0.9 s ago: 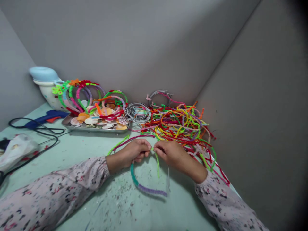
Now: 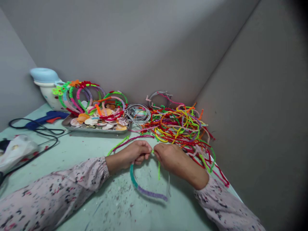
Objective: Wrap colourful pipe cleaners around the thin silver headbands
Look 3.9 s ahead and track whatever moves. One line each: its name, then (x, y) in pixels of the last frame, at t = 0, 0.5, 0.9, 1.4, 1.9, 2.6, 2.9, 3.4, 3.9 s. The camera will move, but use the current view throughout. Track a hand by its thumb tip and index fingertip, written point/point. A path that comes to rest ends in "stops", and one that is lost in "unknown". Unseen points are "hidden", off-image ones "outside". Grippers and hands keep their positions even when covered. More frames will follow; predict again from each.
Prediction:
silver headband partly wrapped in purple, teal and pink: (133, 178) (133, 176) (133, 172) (133, 169) (130, 168) (132, 168) (131, 168) (131, 171) (127, 168)
lime green pipe cleaner: (159, 164) (157, 159) (158, 156) (158, 153) (153, 147) (152, 144) (152, 144) (153, 146) (153, 150)
left hand: (152, 151)/(151, 152) (152, 149)/(150, 150) (150, 146)/(149, 146) (149, 144)/(148, 145) (150, 147)/(148, 149) (150, 144)/(148, 145) (149, 144)/(148, 145) (150, 147)/(149, 147) (150, 150)/(148, 152)
right hand: (157, 153)/(157, 155) (158, 148)/(156, 152) (158, 150)/(153, 146) (152, 146)/(151, 146) (154, 149)/(152, 148) (153, 146)/(154, 144) (153, 147)/(154, 145) (155, 148)/(154, 148) (159, 150)/(154, 153)

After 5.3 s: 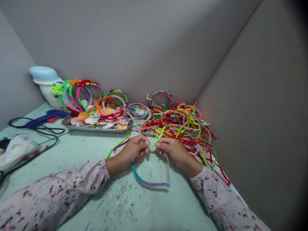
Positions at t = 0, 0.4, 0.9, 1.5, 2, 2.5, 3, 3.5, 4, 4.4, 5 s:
silver headband partly wrapped in purple, teal and pink: (135, 173) (134, 173) (134, 177) (135, 176) (135, 176) (134, 177) (135, 180) (135, 178) (135, 177) (134, 174) (135, 173)
lime green pipe cleaner: (158, 138) (159, 141) (158, 142) (157, 142) (158, 151) (157, 160) (158, 161) (161, 162) (161, 157) (159, 151) (154, 146)
left hand: (151, 143)/(148, 145) (150, 145)/(148, 146) (153, 147)/(150, 150) (151, 147)/(150, 150) (151, 147)/(152, 151) (152, 148)/(150, 152) (153, 149)/(151, 150) (153, 149)/(151, 151) (153, 147)/(151, 149) (152, 145)/(149, 147) (153, 145)/(150, 149)
right hand: (156, 145)/(157, 148) (158, 147)/(158, 150) (157, 148)/(157, 152) (158, 149)/(156, 151) (158, 149)/(153, 150) (158, 151)/(153, 153) (155, 150)/(155, 154) (156, 152)/(154, 153) (160, 142)/(158, 148) (158, 148)/(153, 144) (154, 148)/(153, 147)

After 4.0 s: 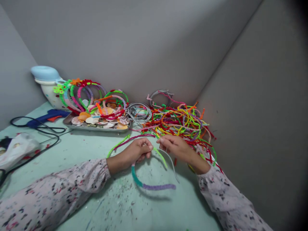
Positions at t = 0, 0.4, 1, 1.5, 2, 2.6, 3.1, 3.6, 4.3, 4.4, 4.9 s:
silver headband partly wrapped in purple, teal and pink: (135, 176) (134, 174) (135, 173) (129, 169) (127, 169) (136, 177) (136, 177) (135, 176) (136, 177) stops
lime green pipe cleaner: (161, 157) (159, 151) (154, 146) (155, 150) (155, 150) (156, 142) (158, 140) (158, 142) (158, 147) stops
right hand: (160, 142)/(158, 148) (158, 148)/(153, 145) (154, 149)/(154, 147) (159, 151)/(154, 150) (161, 150)/(156, 150) (157, 145)/(159, 151) (157, 147)/(156, 149) (158, 148)/(156, 150) (158, 151)/(153, 151) stops

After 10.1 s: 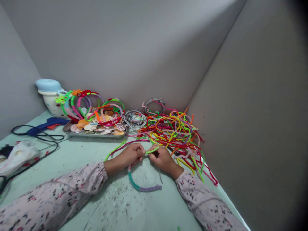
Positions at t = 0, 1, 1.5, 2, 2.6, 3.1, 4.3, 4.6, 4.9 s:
lime green pipe cleaner: (152, 151) (152, 150) (153, 150) (152, 148) (152, 148) (153, 151) (153, 155) (153, 157) (153, 159)

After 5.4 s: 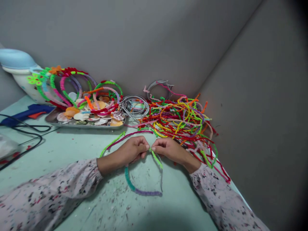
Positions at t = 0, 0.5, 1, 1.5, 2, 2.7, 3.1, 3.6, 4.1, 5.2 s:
silver headband partly wrapped in purple, teal and pink: (128, 179) (129, 178) (128, 178) (129, 179) (130, 171) (128, 175) (127, 176) (122, 179) (131, 178) (130, 178)
lime green pipe cleaner: (157, 160) (154, 157) (154, 157) (151, 149) (155, 143) (150, 144) (151, 146) (152, 150) (156, 139) (156, 141)
left hand: (150, 146)/(148, 149) (149, 146)/(147, 150) (150, 146)/(147, 151) (150, 147)/(148, 151) (147, 140)/(143, 145) (149, 142)/(146, 148) (150, 144)/(146, 150) (151, 147)/(146, 150) (150, 141)/(146, 145) (149, 142)/(145, 148)
right hand: (152, 149)/(153, 153) (153, 148)/(152, 151) (154, 150)/(152, 151) (155, 150)/(155, 151) (160, 140)/(157, 137) (152, 147)/(151, 144) (155, 149)/(152, 147) (160, 153)/(151, 152) (161, 138)/(160, 142) (154, 146)/(153, 149)

